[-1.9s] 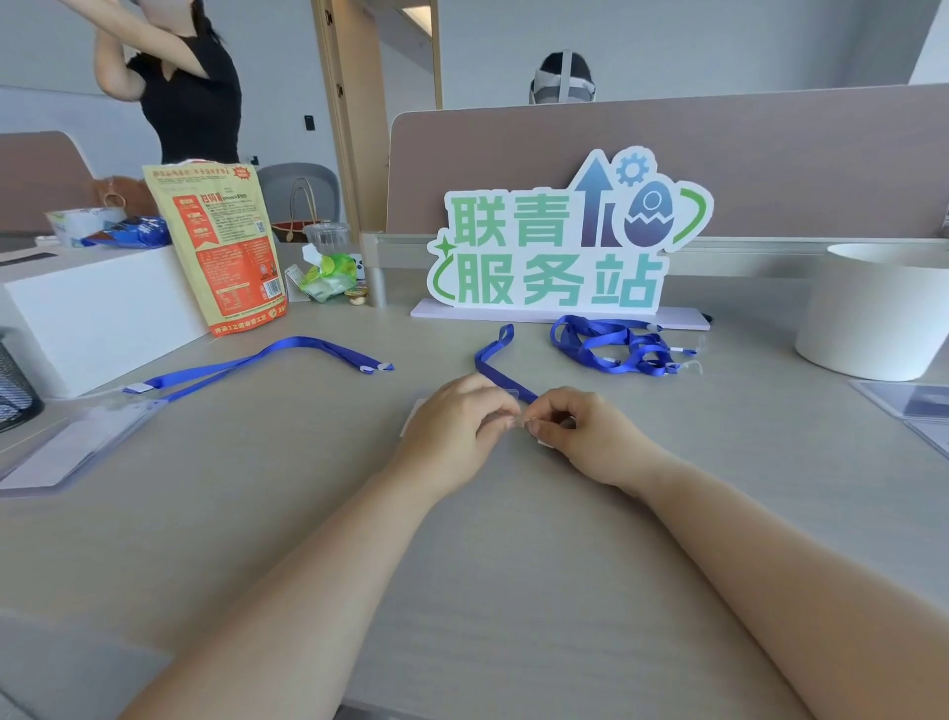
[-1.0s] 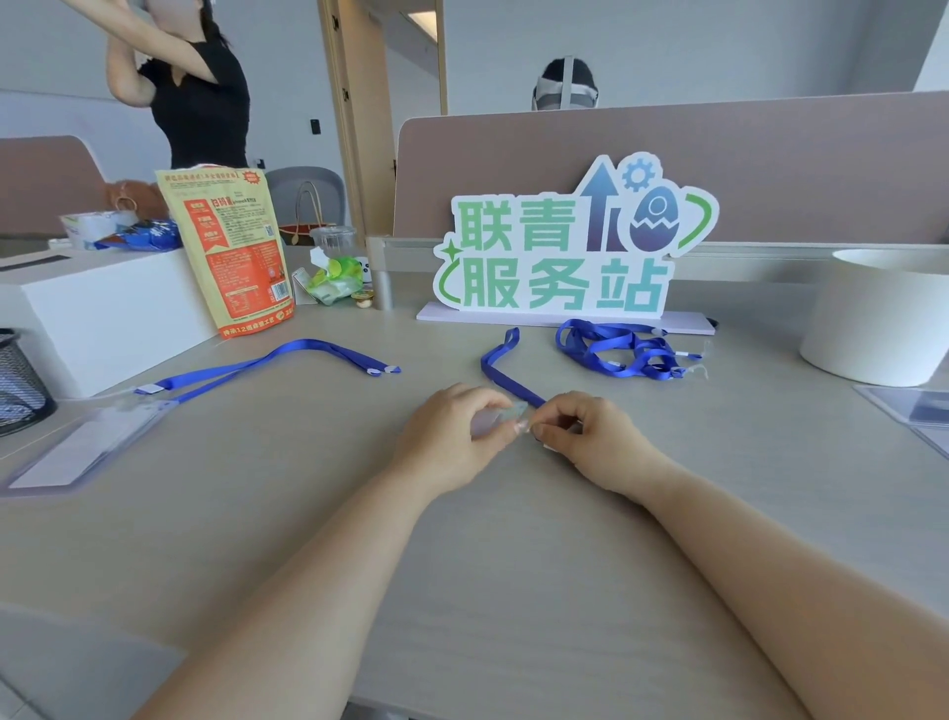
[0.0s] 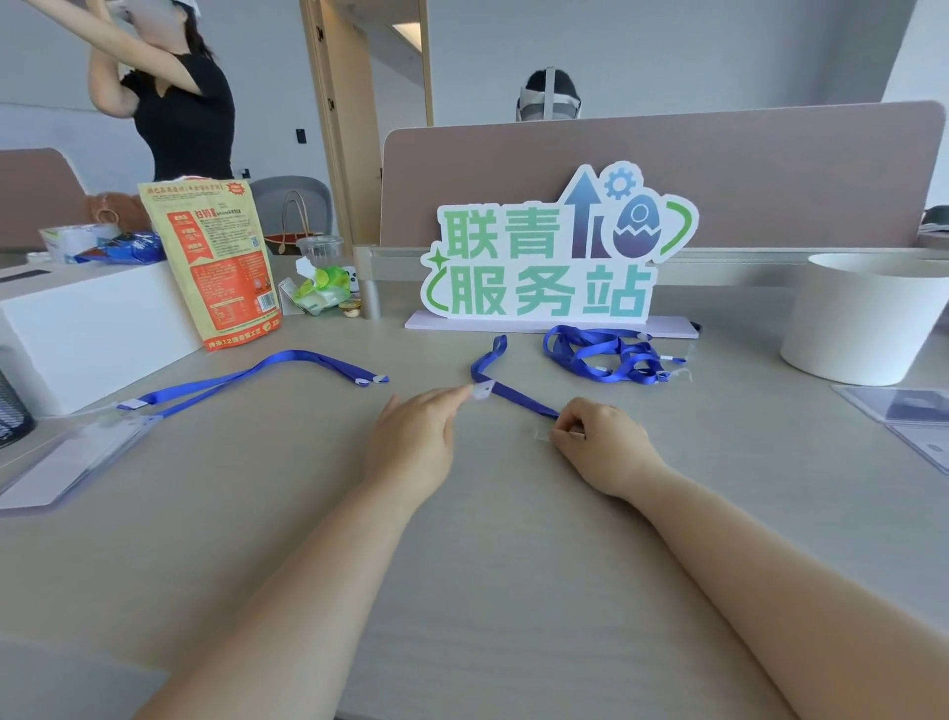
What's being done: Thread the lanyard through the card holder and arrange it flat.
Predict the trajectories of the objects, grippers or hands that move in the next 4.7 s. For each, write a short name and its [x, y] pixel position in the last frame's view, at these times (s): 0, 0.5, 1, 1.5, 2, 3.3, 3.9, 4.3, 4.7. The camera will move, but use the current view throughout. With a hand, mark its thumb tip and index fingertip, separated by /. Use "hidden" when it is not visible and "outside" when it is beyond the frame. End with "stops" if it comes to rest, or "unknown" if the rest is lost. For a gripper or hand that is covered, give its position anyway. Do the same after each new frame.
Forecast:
clear card holder with white card: [437, 401] [475, 432] [623, 416] [633, 422] [672, 427] [722, 410] [663, 422] [656, 428] [650, 432]
blue lanyard: [497, 386] [585, 393] [739, 417] [691, 416] [721, 400] hidden hidden hidden hidden
blue lanyard: [608, 358] [608, 358] [608, 358] [608, 358] [608, 358] [608, 358] [608, 358] [632, 347] [667, 355]
left hand: [440, 403]/[479, 376] [509, 449]/[504, 419] [685, 445]/[670, 422] [682, 448]/[683, 420] [692, 446]/[676, 427] [745, 427]/[732, 407] [695, 431]/[660, 419] [685, 444]/[649, 398] [679, 452]/[637, 399]
right hand: [559, 426]/[558, 433] [662, 393]/[675, 410] [816, 365]/[831, 368] [691, 422]/[696, 402] [737, 402]/[728, 402] [838, 256]/[828, 245] [692, 356]/[677, 370] [735, 306]/[726, 296] [774, 330]/[794, 326]

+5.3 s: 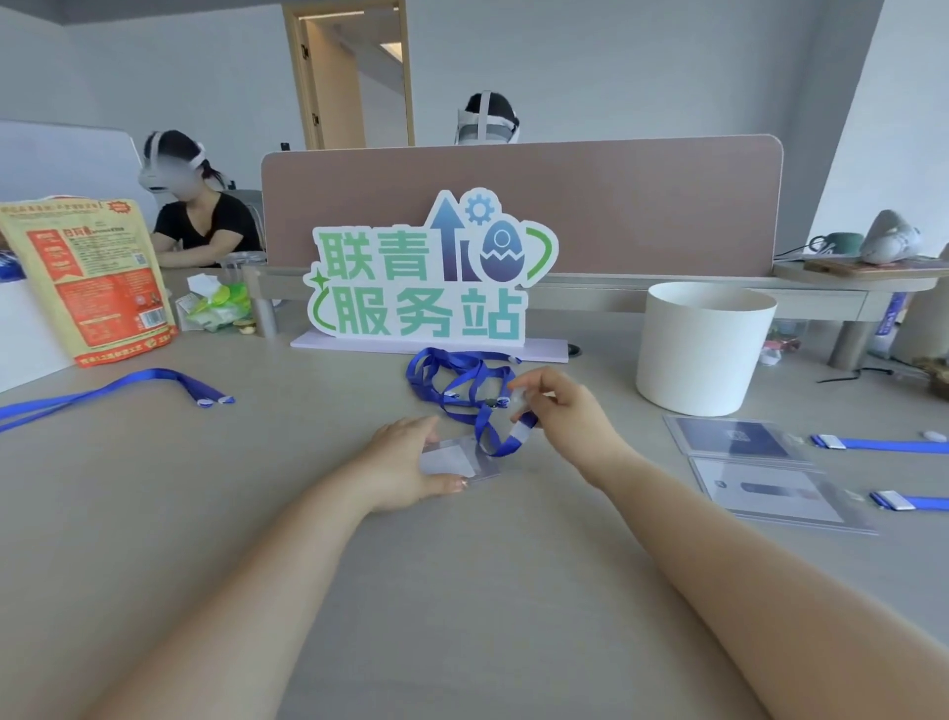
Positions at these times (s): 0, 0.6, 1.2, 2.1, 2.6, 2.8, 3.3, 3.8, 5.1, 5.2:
clear card holder with white card: [445, 460] [427, 476] [439, 466] [433, 468] [427, 460] [431, 461] [435, 461] [435, 460] [271, 508] [262, 521]
blue lanyard: [483, 416] [478, 398] [479, 396] [480, 397] [483, 399] [484, 400] [483, 402] [484, 400] [550, 516] [557, 526]
left hand: [465, 480]/[438, 420] [458, 493]/[439, 428] [486, 504]/[461, 427] [475, 496]/[463, 448] [474, 477]/[481, 442] [485, 479]/[482, 448] [500, 486]/[485, 448] [502, 490]/[483, 452] [433, 545]/[445, 498] [430, 567]/[442, 512]
right hand: [535, 386]/[511, 390] [517, 430]/[496, 431] [502, 448]/[496, 447] [495, 460]/[493, 461] [509, 450]/[505, 444] [509, 449]/[495, 437] [504, 459]/[486, 454] [496, 451]/[491, 451] [647, 529]/[657, 548] [676, 524]/[694, 568]

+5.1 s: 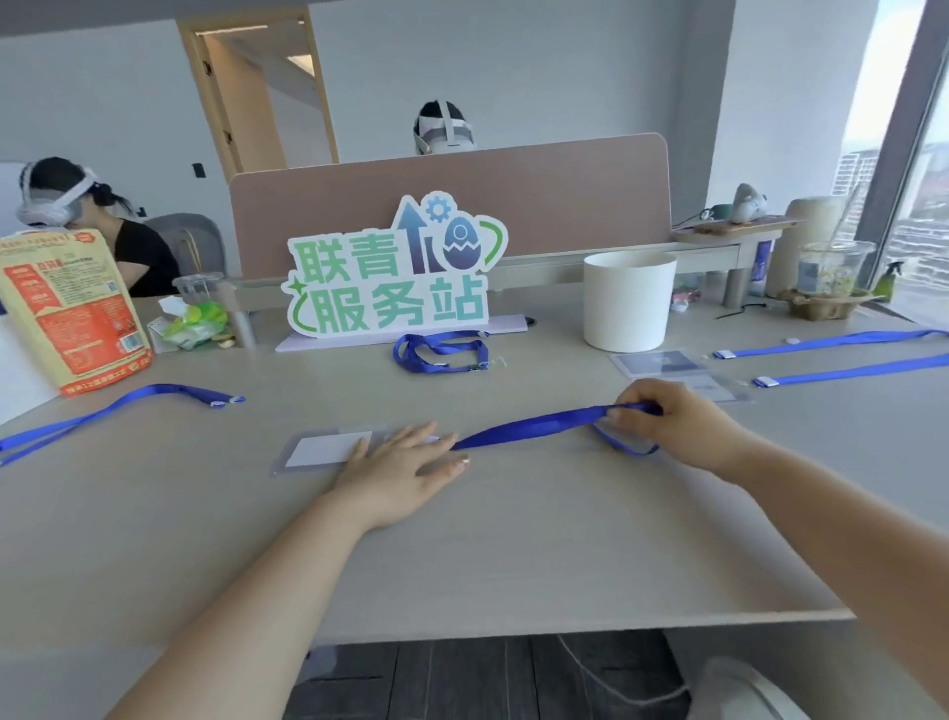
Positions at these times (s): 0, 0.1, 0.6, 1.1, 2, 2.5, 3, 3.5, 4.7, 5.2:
clear card holder with white card: [334, 448] [332, 456] [337, 464] [337, 464] [337, 464] [337, 464] [337, 464] [402, 461] [742, 439] [703, 430]
blue lanyard: [541, 425] [548, 427] [596, 438] [634, 442] [629, 448] [630, 452] [606, 457] [670, 439] outside outside
left hand: [461, 457]/[458, 432] [463, 470]/[459, 440] [524, 474]/[502, 436] [521, 471]/[499, 435] [518, 469]/[495, 434] [512, 462]/[497, 436] [469, 451]/[454, 414] [463, 463]/[453, 444] [803, 457]/[767, 430] [809, 449]/[739, 420]
right hand: [609, 413]/[617, 424] [627, 402]/[641, 424] [688, 418]/[686, 423] [752, 413]/[760, 433] [796, 405]/[810, 424] [793, 422]/[815, 430] [716, 430]/[707, 409] [742, 447]/[732, 420] outside/[924, 396] [933, 426]/[892, 400]

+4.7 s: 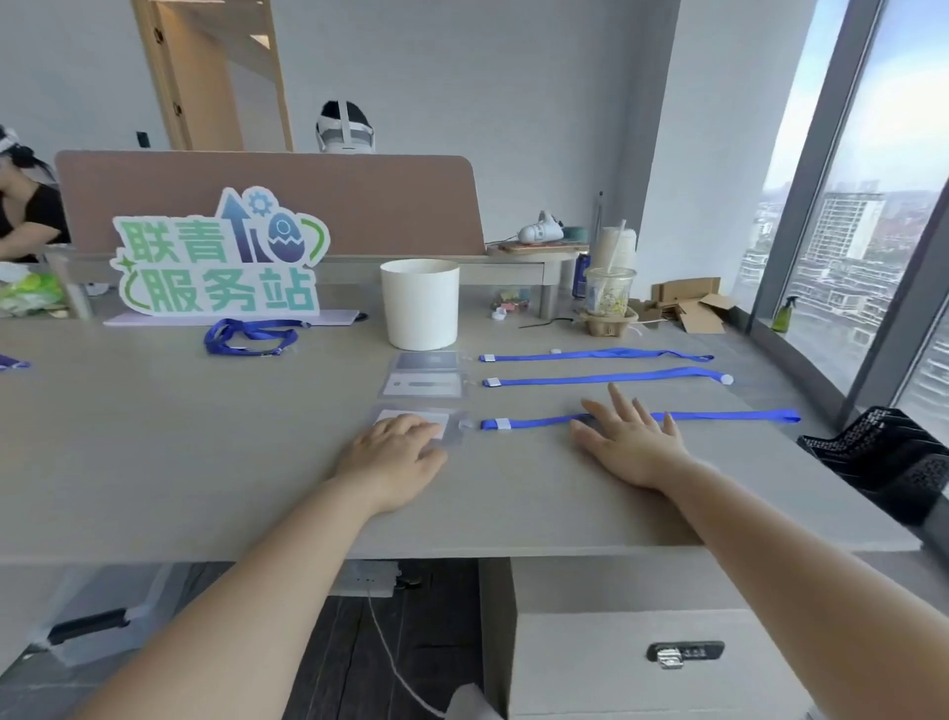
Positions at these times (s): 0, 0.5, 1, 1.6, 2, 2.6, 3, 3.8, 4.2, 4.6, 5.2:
clear card holder with white card: [415, 426] [398, 418] [392, 416] [402, 416] [401, 415] [410, 415] [410, 415] hidden hidden hidden hidden
blue lanyard: [638, 417] [635, 414] [626, 412] [635, 413] [632, 411] [546, 405] hidden hidden hidden hidden hidden
blue lanyard: [9, 362] [9, 362] [9, 362] [9, 362] [9, 362] [9, 362] [9, 362] [9, 362] [9, 362] outside [41, 358]
left hand: [436, 442]/[439, 420] [445, 436]/[423, 411] [443, 436]/[417, 407] [442, 433]/[423, 417] [444, 430]/[424, 410] [161, 438]/[148, 417] outside outside outside outside outside
right hand: [573, 424]/[581, 401] [555, 425]/[560, 404] [556, 420]/[574, 403] [579, 414]/[577, 407] [583, 414]/[577, 390] [350, 428]/[341, 401] [74, 439]/[92, 411] outside outside outside outside

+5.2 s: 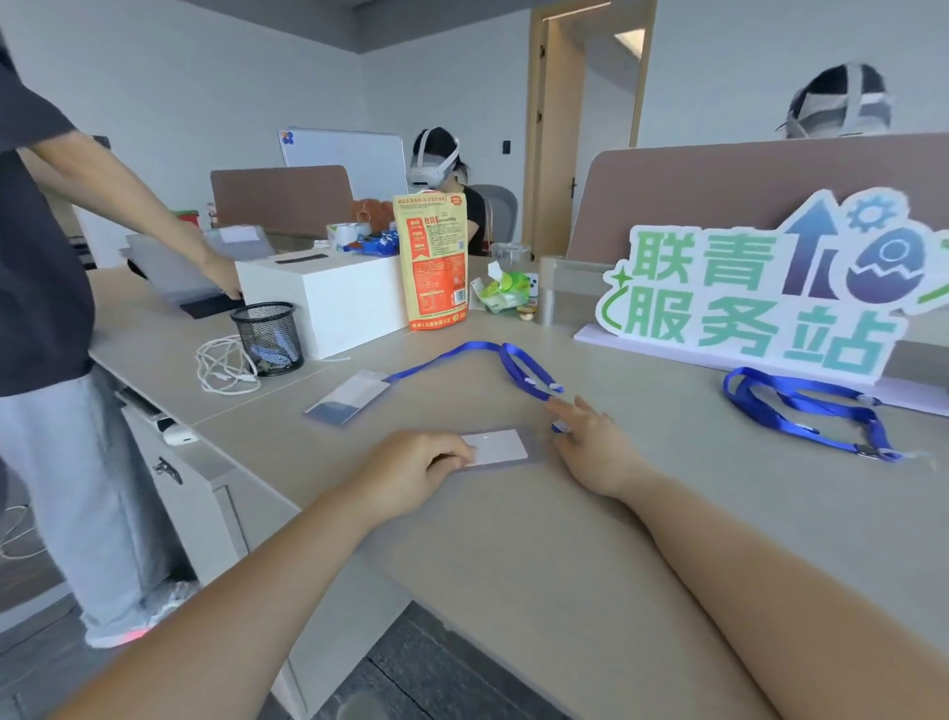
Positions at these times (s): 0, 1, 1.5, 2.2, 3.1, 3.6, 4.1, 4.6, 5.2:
clear card holder with white card: [482, 450] [537, 435] [534, 434] [555, 443] [563, 446] [566, 436] [568, 439] [538, 440] [545, 435]
blue lanyard: [516, 361] [550, 403] [548, 401] [550, 403] [549, 405] [550, 388] [550, 388] [573, 418] [670, 367]
left hand: [454, 456]/[470, 458] [605, 445]/[602, 448] [593, 435]/[596, 446] [608, 469]/[581, 416] [617, 479]/[590, 409] [628, 474]/[607, 408] [627, 477]/[613, 407] [607, 465]/[584, 408] [591, 450]/[585, 438]
right hand: [562, 436]/[542, 431] [631, 456]/[619, 451] [626, 455]/[613, 449] [634, 455]/[620, 450] [641, 455]/[634, 452] [629, 446]/[624, 456] [626, 452]/[628, 465] [647, 455]/[635, 431] [747, 380]/[744, 401]

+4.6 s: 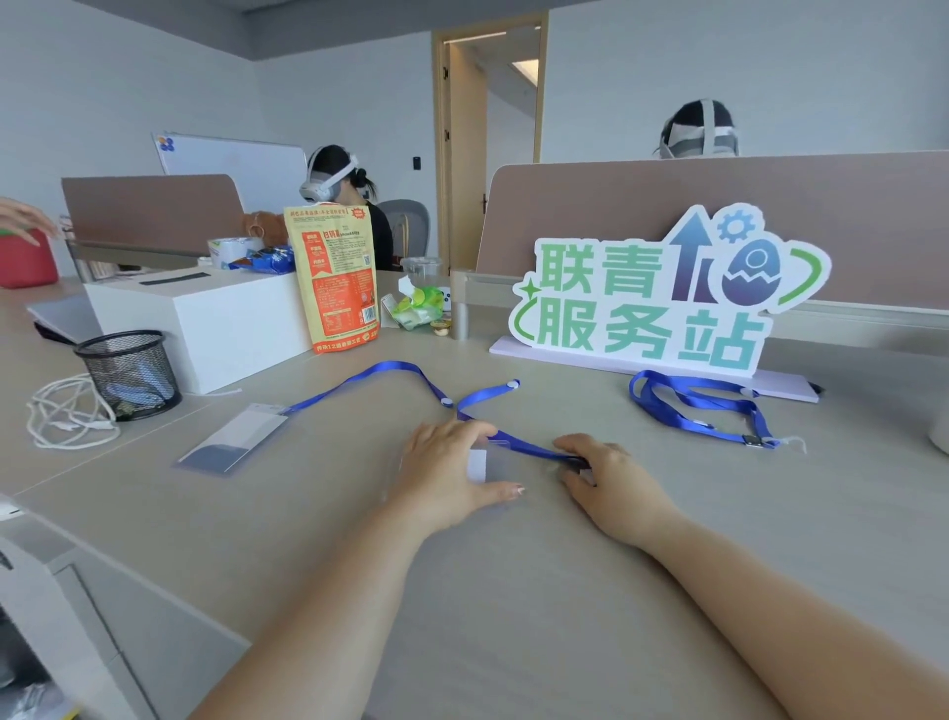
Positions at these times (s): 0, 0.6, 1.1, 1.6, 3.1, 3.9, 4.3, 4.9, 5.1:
clear card holder with white card: [452, 466] [459, 459] [501, 462] [510, 465] [718, 455] [724, 453] [690, 462] [635, 483] [633, 482]
blue lanyard: [494, 432] [588, 375] [643, 430] [598, 447] outside hidden hidden hidden hidden
left hand: [524, 484]/[498, 425] [509, 469]/[502, 457] [536, 485]/[532, 458] [540, 485]/[542, 461] [744, 484]/[735, 458] [755, 483]/[735, 460] [712, 480]/[702, 466] [678, 505]/[635, 445] [676, 505]/[634, 450]
right hand: [563, 468]/[551, 444] [648, 385]/[647, 406] [642, 397]/[654, 399] [582, 456]/[595, 434] outside outside [800, 438]/[790, 416] [765, 464]/[732, 446] [748, 465]/[712, 449]

